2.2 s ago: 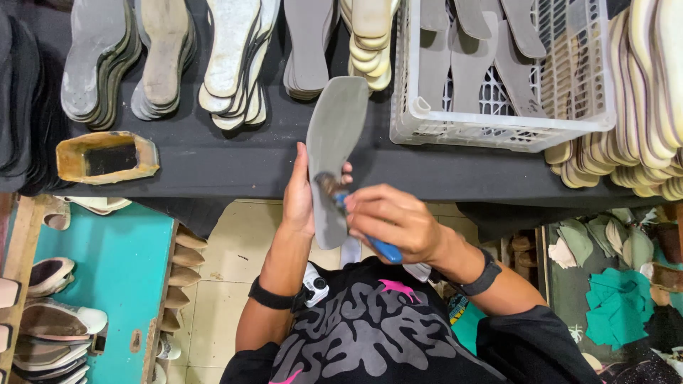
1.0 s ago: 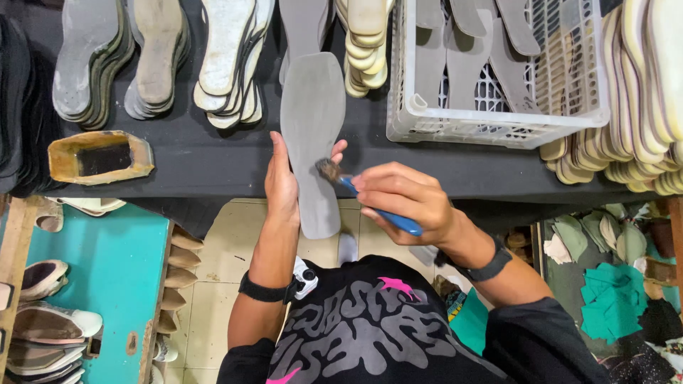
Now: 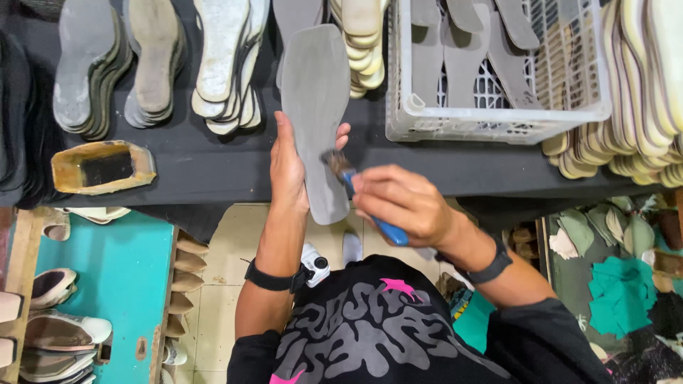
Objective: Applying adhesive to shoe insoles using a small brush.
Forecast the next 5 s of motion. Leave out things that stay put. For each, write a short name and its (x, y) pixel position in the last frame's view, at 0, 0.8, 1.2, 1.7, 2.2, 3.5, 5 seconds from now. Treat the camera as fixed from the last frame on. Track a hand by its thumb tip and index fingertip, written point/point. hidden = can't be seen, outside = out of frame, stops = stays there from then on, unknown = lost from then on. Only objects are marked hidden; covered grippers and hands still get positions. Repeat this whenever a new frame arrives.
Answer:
gray shoe insole: (319, 124) (257, 124) (320, 148) (320, 162) (308, 182) (202, 194) (201, 204)
small blue-handled brush: (365, 198) (358, 231) (368, 193) (345, 179) (352, 149) (182, 164) (163, 193)
left hand: (273, 112)/(319, 108) (219, 135)/(253, 110) (276, 141)/(321, 135) (283, 152)/(325, 151) (270, 167)/(313, 163) (168, 176)/(214, 182) (160, 177)/(217, 183)
right hand: (360, 208)/(359, 200) (352, 236)/(352, 230) (368, 195)/(363, 190) (347, 197)/(340, 183) (346, 157)/(345, 150) (183, 164)/(170, 157) (166, 199)/(156, 188)

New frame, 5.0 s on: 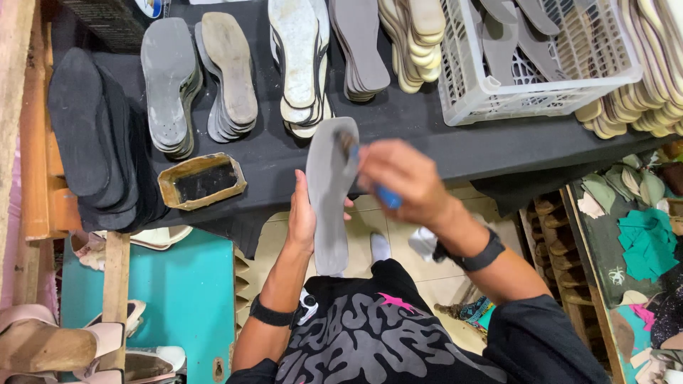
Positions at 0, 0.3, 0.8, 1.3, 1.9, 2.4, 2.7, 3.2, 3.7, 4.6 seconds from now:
gray shoe insole: (330, 195) (319, 188) (324, 183) (319, 187) (322, 185) (318, 181) (335, 173) (332, 163) (326, 152) (360, 143)
small blue-handled brush: (368, 171) (357, 242) (352, 202) (363, 192) (366, 192) (358, 240) (372, 180) (371, 234) (376, 259) (416, 205)
left hand: (295, 172)/(337, 175) (285, 165)/(329, 160) (293, 160)/(333, 160) (286, 163)/(330, 162) (289, 164)/(330, 162) (283, 159)/(328, 156) (304, 155)/(349, 154) (301, 148)/(344, 146) (293, 147)/(338, 141) (327, 144)/(368, 137)
right hand: (366, 177)/(365, 166) (354, 252)/(352, 241) (357, 222)/(352, 204) (356, 200)/(358, 187) (358, 200)/(360, 189) (354, 248)/(352, 239) (362, 191)/(365, 183) (369, 242)/(368, 234) (367, 262)/(367, 256) (409, 215)/(413, 206)

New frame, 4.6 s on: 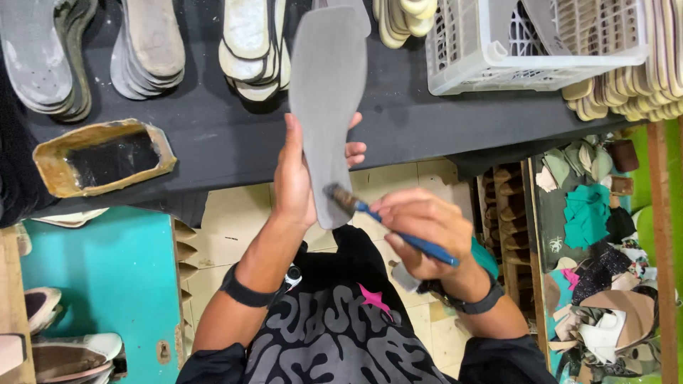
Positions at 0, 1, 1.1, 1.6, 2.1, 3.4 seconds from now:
gray shoe insole: (327, 117) (391, 96) (398, 92) (420, 73) (418, 63) (339, 109)
small blue-handled brush: (391, 224) (510, 238) (526, 219) (544, 203) (547, 188) (447, 221)
left hand: (280, 117)/(338, 106) (360, 105)/(396, 77) (371, 106)/(404, 77) (398, 85)/(418, 57) (396, 80)/(417, 48) (303, 123)/(343, 92)
right hand: (380, 235)/(387, 227) (501, 247)/(508, 237) (516, 228)/(524, 221) (538, 216)/(544, 205) (537, 196)/(546, 185) (441, 235)/(447, 224)

